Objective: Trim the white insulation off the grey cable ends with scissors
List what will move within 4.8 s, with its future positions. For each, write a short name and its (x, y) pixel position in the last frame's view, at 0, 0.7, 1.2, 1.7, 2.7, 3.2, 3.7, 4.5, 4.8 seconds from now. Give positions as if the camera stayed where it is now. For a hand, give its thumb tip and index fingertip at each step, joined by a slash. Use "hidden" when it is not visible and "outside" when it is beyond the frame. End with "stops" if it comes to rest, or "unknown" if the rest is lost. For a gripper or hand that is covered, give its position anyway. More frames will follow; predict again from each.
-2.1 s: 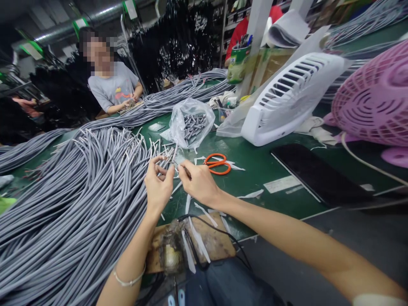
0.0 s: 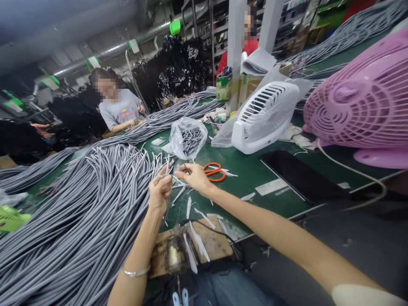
grey cable with stripped end: (169, 178) (168, 181) (171, 199) (173, 196) (172, 184) (167, 184) (162, 184) (165, 196) (169, 197)
left hand: (173, 176)/(170, 166) (168, 174)/(171, 177) (163, 171)/(165, 178) (143, 169)/(147, 178) unknown
right hand: (174, 172)/(176, 174) (178, 168)/(175, 164) (175, 179)/(175, 187) (176, 178)/(178, 187) (177, 178)/(177, 179) (178, 176)/(179, 177) (177, 170)/(177, 170) (172, 175)/(169, 170) (173, 177)/(173, 183)

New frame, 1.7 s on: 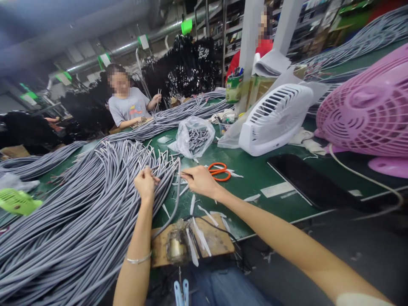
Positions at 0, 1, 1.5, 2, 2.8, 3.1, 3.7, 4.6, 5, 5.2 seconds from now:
grey cable with stripped end: (178, 191) (177, 180) (172, 180) (167, 179) (170, 191) (174, 192) (173, 180) (167, 181) stops
right hand: (182, 174)/(183, 183) (182, 174)/(182, 176) (184, 173)/(184, 174) (183, 167)/(183, 167) (178, 171)/(175, 166) (179, 173)/(178, 179) (185, 164)/(183, 168) (190, 163)/(192, 167) (187, 167)/(191, 172) (186, 169)/(190, 175)

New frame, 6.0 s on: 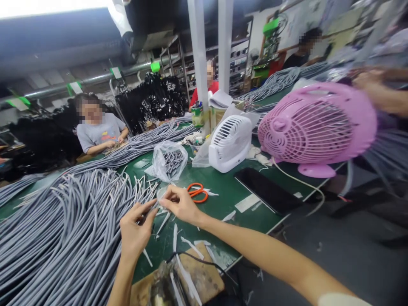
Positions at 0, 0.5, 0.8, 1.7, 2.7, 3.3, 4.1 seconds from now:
grey cable with stripped end: (147, 212) (153, 211) (157, 222) (142, 217) (154, 217) (157, 223) (146, 214)
left hand: (157, 207)/(157, 200) (158, 209)/(164, 205) (161, 210)/(158, 221) (141, 200)/(150, 201) (160, 210)/(165, 215) (163, 217)/(170, 211) (152, 205)/(154, 199)
right hand: (159, 201)/(165, 202) (162, 195)/(168, 196) (175, 171)/(181, 176) (154, 215)/(155, 220) (159, 196)/(165, 207) (156, 198)/(171, 207) (160, 201)/(165, 218)

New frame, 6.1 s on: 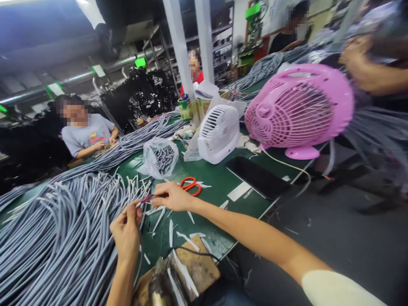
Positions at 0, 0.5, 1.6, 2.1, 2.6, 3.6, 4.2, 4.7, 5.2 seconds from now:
grey cable with stripped end: (138, 214) (131, 217) (140, 219) (145, 207) (145, 210) (145, 214) (150, 221) (134, 212) (139, 210)
left hand: (135, 204)/(140, 202) (129, 200)/(137, 201) (126, 199)/(137, 210) (149, 210)/(151, 199) (153, 208)/(154, 200) (152, 207)/(157, 209) (159, 212)/(161, 222) (131, 201)/(136, 205) (142, 201)/(145, 208)
right hand: (148, 203)/(157, 209) (148, 205)/(154, 209) (146, 205)/(157, 210) (151, 200)/(157, 205) (153, 200)/(158, 204) (150, 204)/(164, 202) (150, 197)/(163, 200) (156, 202)/(160, 205) (133, 183)/(132, 178)

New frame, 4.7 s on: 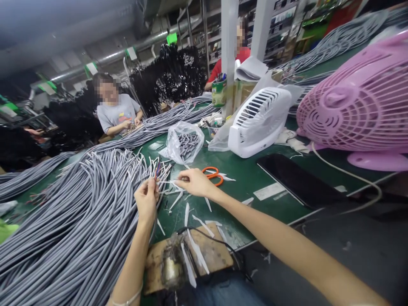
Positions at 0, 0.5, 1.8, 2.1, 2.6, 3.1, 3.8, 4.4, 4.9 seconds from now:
orange-handled scissors: (211, 176) (211, 176) (211, 176) (211, 176) (203, 178) (180, 185) (183, 174) stops
grey cable with stripped end: (156, 187) (160, 186) (166, 183) (165, 187) (159, 191) (149, 191) (163, 183) (167, 186) (168, 187)
left hand: (156, 176)/(159, 181) (164, 178)/(166, 185) (169, 181)/(161, 168) (170, 182)/(170, 182) (165, 181)/(165, 176) (153, 183)/(148, 184) (170, 183)/(168, 173) (176, 185)/(177, 179) (178, 185)/(177, 183)
right hand: (176, 182)/(179, 186) (158, 161)/(156, 156) (167, 184)/(166, 179) (169, 187)/(171, 190) (212, 180)/(205, 178) (170, 188)/(181, 187) (171, 179)/(183, 179) (173, 179)/(179, 177) (179, 182)/(181, 178)

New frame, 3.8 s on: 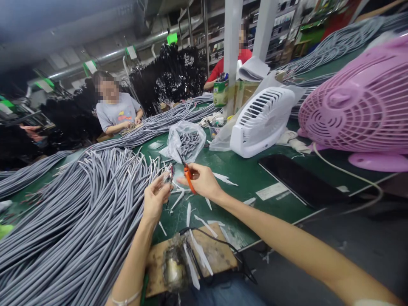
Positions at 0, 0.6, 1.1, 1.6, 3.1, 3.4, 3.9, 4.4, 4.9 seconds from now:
orange-handled scissors: (187, 173) (188, 176) (188, 175) (186, 176) (193, 171) (195, 169) (190, 172) (194, 168) (188, 173)
grey cable with stripped end: (166, 183) (170, 186) (171, 186) (169, 186) (169, 199) (171, 199) (163, 195) (163, 190) (162, 188)
left hand: (173, 183)/(170, 173) (179, 185)/(179, 179) (181, 185)/(180, 182) (177, 182)/(176, 178) (162, 177)/(161, 188) (171, 191)/(169, 191) (143, 186)/(142, 189) (175, 185)/(172, 174) (164, 182)/(160, 177)
right hand: (174, 179)/(186, 178) (176, 178)/(182, 177) (182, 182)/(184, 177) (179, 182)/(182, 178) (178, 173)/(189, 172) (181, 171)/(190, 170) (176, 175)/(184, 173) (177, 174)/(188, 172) (174, 179)/(186, 178)

